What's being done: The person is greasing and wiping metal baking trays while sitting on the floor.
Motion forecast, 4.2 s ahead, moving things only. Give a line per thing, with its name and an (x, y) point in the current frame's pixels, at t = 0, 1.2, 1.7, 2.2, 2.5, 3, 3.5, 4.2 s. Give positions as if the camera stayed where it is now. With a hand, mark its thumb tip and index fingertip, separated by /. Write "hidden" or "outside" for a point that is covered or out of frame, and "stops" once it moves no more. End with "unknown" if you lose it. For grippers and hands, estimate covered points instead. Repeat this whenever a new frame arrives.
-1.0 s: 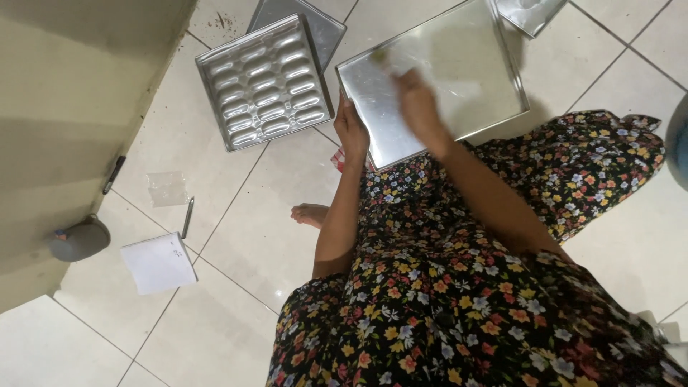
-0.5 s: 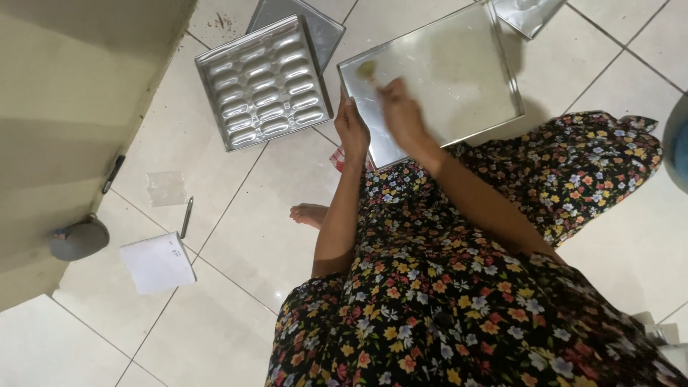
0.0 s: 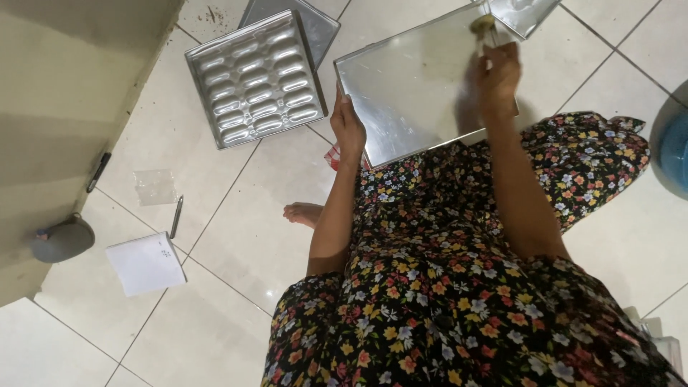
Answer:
small pastry brush: (486, 41) (412, 77) (377, 97) (490, 58) (368, 106) (462, 66) (467, 67) (446, 73)
right hand: (479, 59)/(480, 49) (420, 89)/(418, 90) (386, 108)/(380, 102) (488, 73)/(481, 66) (382, 119)/(373, 109) (459, 78)/(463, 76) (479, 84)/(468, 90) (446, 88)/(447, 88)

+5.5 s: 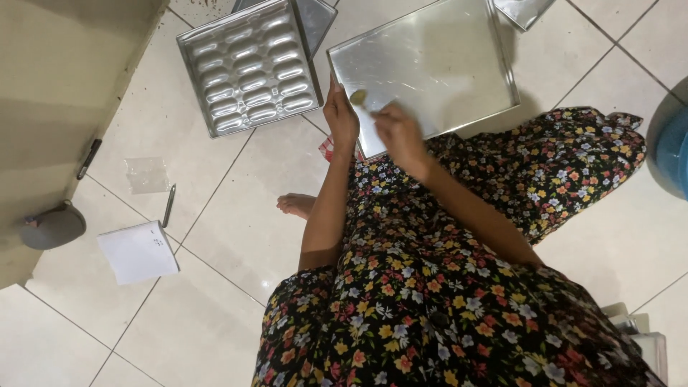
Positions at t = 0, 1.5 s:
small pastry brush: (369, 110) (417, 102)
right hand: (382, 123)/(374, 117) (425, 118)/(421, 113)

